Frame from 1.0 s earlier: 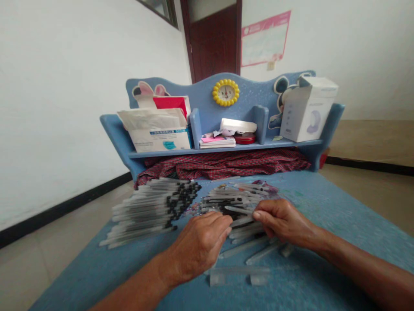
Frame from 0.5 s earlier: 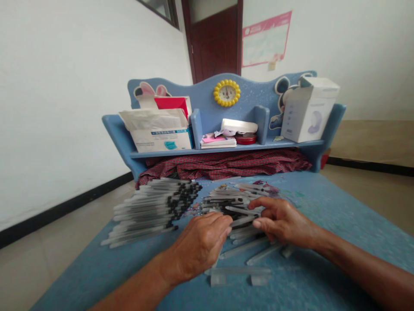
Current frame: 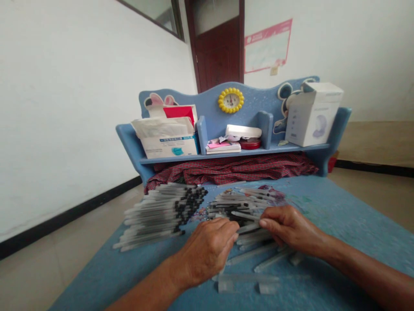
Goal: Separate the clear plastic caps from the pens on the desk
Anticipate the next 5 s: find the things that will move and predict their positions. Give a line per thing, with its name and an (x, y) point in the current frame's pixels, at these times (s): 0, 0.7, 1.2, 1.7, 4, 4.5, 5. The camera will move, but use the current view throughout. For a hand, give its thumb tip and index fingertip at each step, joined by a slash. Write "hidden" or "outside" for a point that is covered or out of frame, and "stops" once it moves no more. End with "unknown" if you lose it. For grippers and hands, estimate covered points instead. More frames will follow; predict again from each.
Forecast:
translucent pen with black tip: (248, 228) (246, 224) (247, 227) hidden (237, 248) (153, 248) (163, 244)
right hand: (259, 223)/(268, 235) (262, 227)/(261, 225) (260, 227)/(263, 235) (274, 213)/(280, 218) (264, 226)/(266, 225) unknown

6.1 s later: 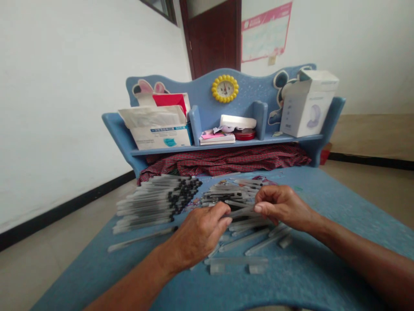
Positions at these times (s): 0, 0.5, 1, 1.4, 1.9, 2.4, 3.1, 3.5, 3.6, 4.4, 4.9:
translucent pen with black tip: (239, 213) (240, 210) (240, 209) (240, 209) (239, 218) (235, 208) (238, 217) (241, 220) (241, 219) (220, 206) (209, 200)
left hand: (228, 221)/(231, 221) (227, 219)/(230, 218) (227, 219)/(229, 218) (227, 219)/(229, 218) (224, 222)/(223, 233) (225, 220)/(223, 221) (229, 227)/(228, 226) (231, 231)/(231, 231) (231, 230)/(231, 231) (213, 214)/(215, 216) (203, 203)/(203, 204)
right hand: (253, 206)/(263, 214) (252, 202)/(263, 215) (251, 207)/(254, 209) (251, 204)/(261, 215) (254, 216)/(259, 215) (255, 208)/(255, 212) (255, 219)/(260, 223) (258, 224)/(268, 228) (259, 223)/(269, 227) (260, 195)/(270, 205) (257, 206)/(270, 215)

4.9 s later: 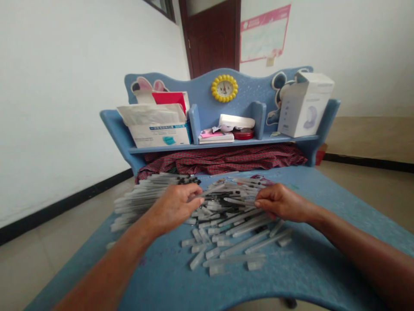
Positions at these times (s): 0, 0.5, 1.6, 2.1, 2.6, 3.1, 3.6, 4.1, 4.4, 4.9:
translucent pen with black tip: (208, 198) (236, 219) hidden hidden hidden hidden hidden hidden hidden hidden
translucent pen with black tip: hidden hidden hidden hidden hidden (234, 196) (230, 203) (232, 203) stops
left hand: (202, 200)/(202, 202) (229, 225)/(237, 222) (188, 260)/(182, 272) (181, 235)/(181, 234) (135, 250)/(136, 255) (217, 205)/(221, 209) (219, 208)/(221, 211) (221, 210)/(221, 213) (221, 211)/(221, 216) (220, 211)/(220, 217)
right hand: (255, 203)/(267, 213) (248, 218)/(248, 220) (274, 225)/(282, 230) (253, 214)/(257, 214) (240, 208)/(244, 214) (249, 187)/(261, 205) (244, 199)/(257, 213) (247, 203)/(257, 212) (246, 205)/(254, 210) (245, 206)/(250, 206)

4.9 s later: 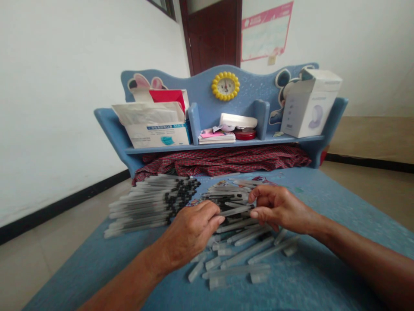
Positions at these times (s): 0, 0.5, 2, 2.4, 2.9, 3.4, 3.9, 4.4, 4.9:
translucent pen with black tip: (235, 211) (233, 213) (231, 212) (231, 213) (197, 203) (216, 205) (235, 221) (232, 218) hidden
left hand: (221, 218)/(221, 224) (221, 219)/(219, 224) (217, 220)/(220, 220) (215, 218)/(218, 220) (189, 204)/(189, 208) (204, 210)/(203, 213) (223, 227)/(223, 230) (219, 222)/(207, 234) (162, 283)/(155, 304)
right hand: (248, 212)/(253, 212) (247, 208)/(259, 220) (249, 215)/(258, 224) (251, 213)/(265, 226) (265, 207)/(283, 217) (265, 214)/(279, 218) (249, 228)/(249, 219) (250, 219)/(260, 226) (302, 240)/(312, 249)

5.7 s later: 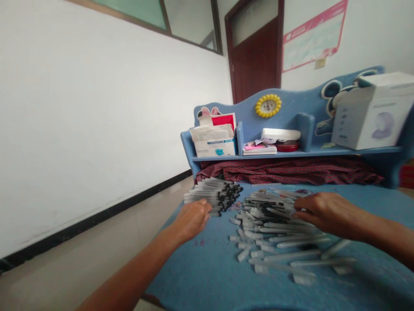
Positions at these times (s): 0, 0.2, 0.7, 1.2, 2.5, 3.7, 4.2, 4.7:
translucent pen with black tip: hidden hidden (277, 207) (284, 213) (280, 210) (280, 211) (279, 212) (281, 216)
left hand: (210, 214)/(210, 217) (204, 218)/(206, 219) (241, 215)/(243, 218) (275, 219)/(275, 218) (272, 215)/(275, 215) (269, 214)/(273, 217) (269, 215)/(270, 219) (272, 219)/(274, 220)
right hand: (296, 212)/(305, 218) (287, 211)/(296, 218) (288, 207)/(294, 217) (290, 210)/(305, 227) (288, 208)/(298, 217) (292, 214)/(298, 213) (294, 210)/(295, 213) (288, 219)/(293, 224)

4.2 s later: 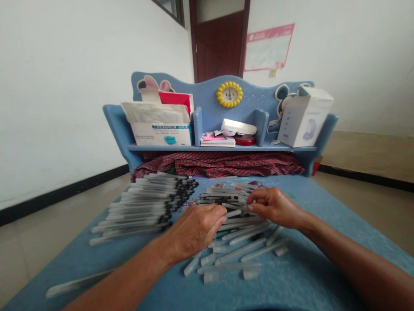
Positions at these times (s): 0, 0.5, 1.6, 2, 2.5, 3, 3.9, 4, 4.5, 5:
translucent pen with black tip: (234, 213) (235, 218) (202, 191) (216, 199) (234, 221) (232, 208) hidden hidden hidden hidden
left hand: (224, 219)/(225, 222) (226, 223)/(228, 223) (192, 194)/(190, 198) (206, 204)/(207, 205) (225, 224)/(228, 225) (219, 212)/(214, 219) (210, 264)/(208, 273) (213, 254)/(213, 259) (201, 263)/(200, 266) (190, 291)/(196, 285)
right hand: (248, 208)/(248, 211) (243, 220)/(246, 224) (262, 202)/(268, 205) (259, 212)/(265, 214) (243, 225)/(243, 224) (251, 213)/(254, 215) (287, 228)/(289, 231) (272, 219)/(275, 221) (245, 255)/(255, 252) (236, 260)/(243, 265)

